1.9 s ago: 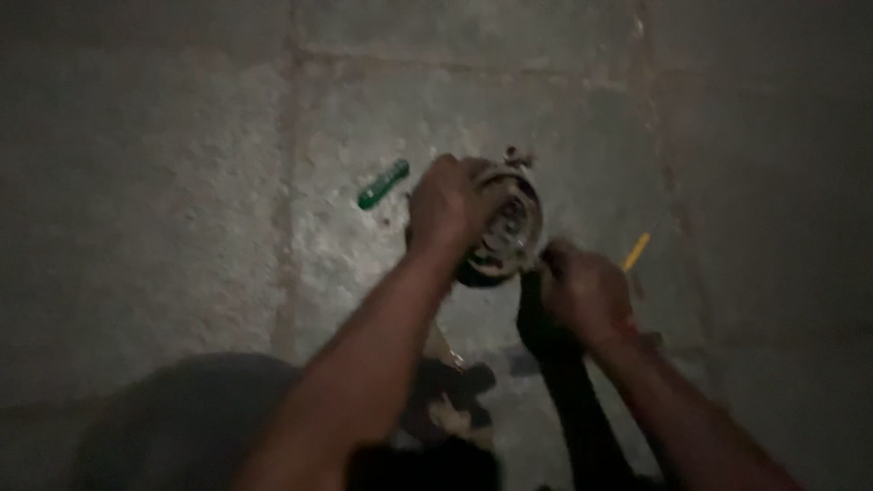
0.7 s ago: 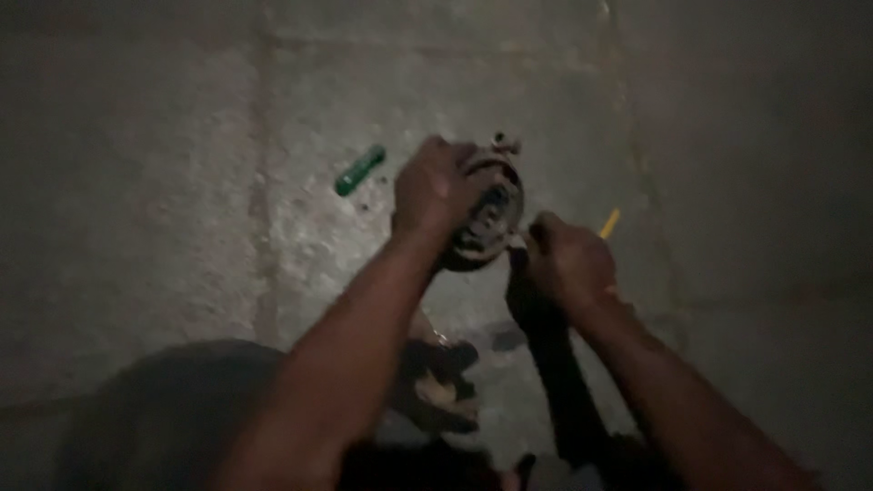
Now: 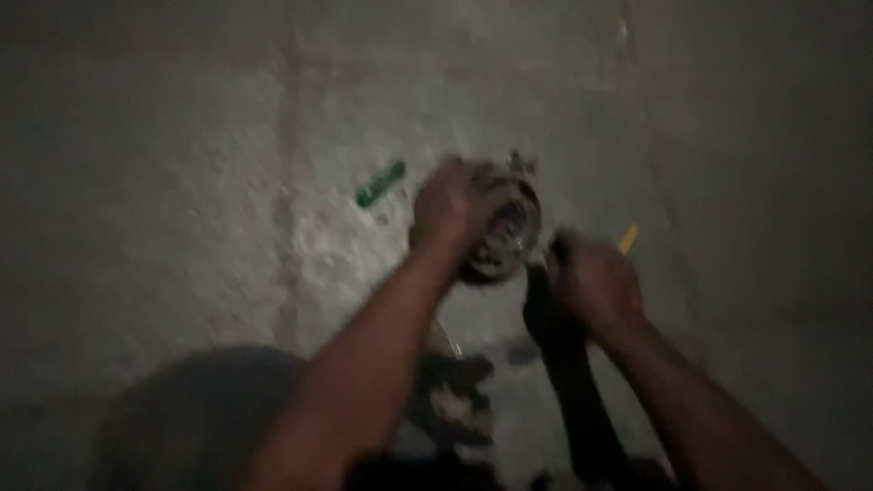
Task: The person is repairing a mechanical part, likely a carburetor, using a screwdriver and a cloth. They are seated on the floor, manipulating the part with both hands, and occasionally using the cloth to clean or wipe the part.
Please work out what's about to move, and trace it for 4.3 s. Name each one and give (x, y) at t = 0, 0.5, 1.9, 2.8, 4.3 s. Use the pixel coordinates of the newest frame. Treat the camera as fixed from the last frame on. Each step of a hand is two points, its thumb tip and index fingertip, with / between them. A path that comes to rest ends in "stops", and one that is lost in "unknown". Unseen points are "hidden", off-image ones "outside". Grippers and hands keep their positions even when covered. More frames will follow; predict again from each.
round metal carburetor-like part: (496, 224) (489, 229) (491, 228) (487, 227) (482, 240)
thin metal screwdriver shaft: (548, 251) (568, 232) (530, 251) (525, 236) (519, 255)
left hand: (512, 192)/(489, 170) (496, 189)/(468, 176) (480, 191)/(460, 182) (491, 268)/(443, 194) (483, 300)/(437, 210)
right hand: (528, 271)/(544, 262) (563, 243)/(572, 233) (524, 258)/(532, 247) (522, 241)/(530, 228) (522, 261)/(527, 256)

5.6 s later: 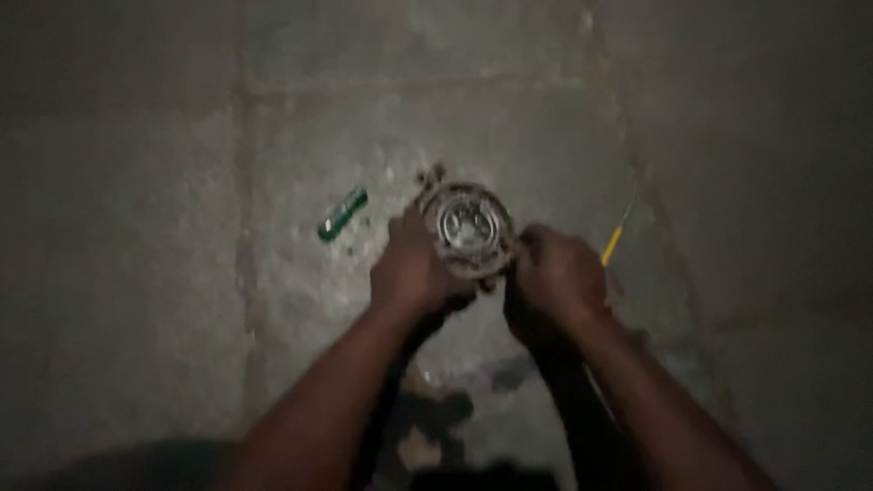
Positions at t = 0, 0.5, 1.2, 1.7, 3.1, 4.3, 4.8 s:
thin metal screwdriver shaft: (516, 245) (506, 255) (523, 244) (543, 226) (525, 252) (529, 241) (532, 239)
right hand: (517, 252)/(524, 241) (508, 257)/(515, 253) (535, 242)/(526, 232) (558, 208)/(555, 216) (525, 251)/(530, 248) (542, 232)/(544, 232) (545, 236)/(538, 239)

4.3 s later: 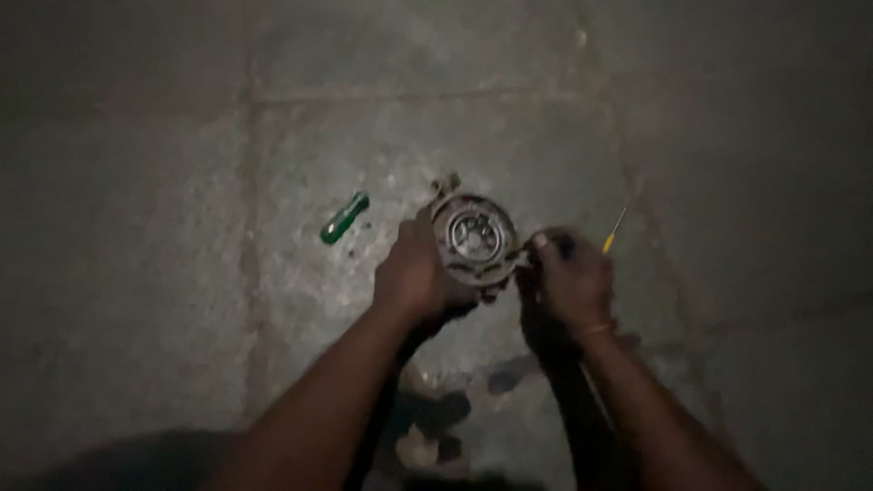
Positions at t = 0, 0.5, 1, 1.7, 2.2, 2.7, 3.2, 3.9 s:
round metal carburetor-like part: (473, 239) (474, 240) (474, 238) (477, 239) (479, 237) (476, 236) (487, 228) (487, 229)
thin metal screwdriver shaft: (524, 248) (527, 247) (523, 254) (517, 248) (518, 260) (527, 256) (538, 242) (532, 222)
left hand: (484, 297)/(436, 209) (479, 297)/(433, 208) (484, 295)/(438, 209) (481, 298)/(436, 207) (485, 292)/(437, 207) (479, 262)/(447, 215) (456, 221)/(441, 191) (450, 196)/(455, 198)
right hand: (537, 239)/(539, 240) (540, 243)/(533, 246) (532, 252)/(532, 249) (527, 244)/(529, 238) (523, 256)/(529, 253) (555, 240)/(549, 243) (559, 225)/(553, 224) (549, 213)/(545, 216)

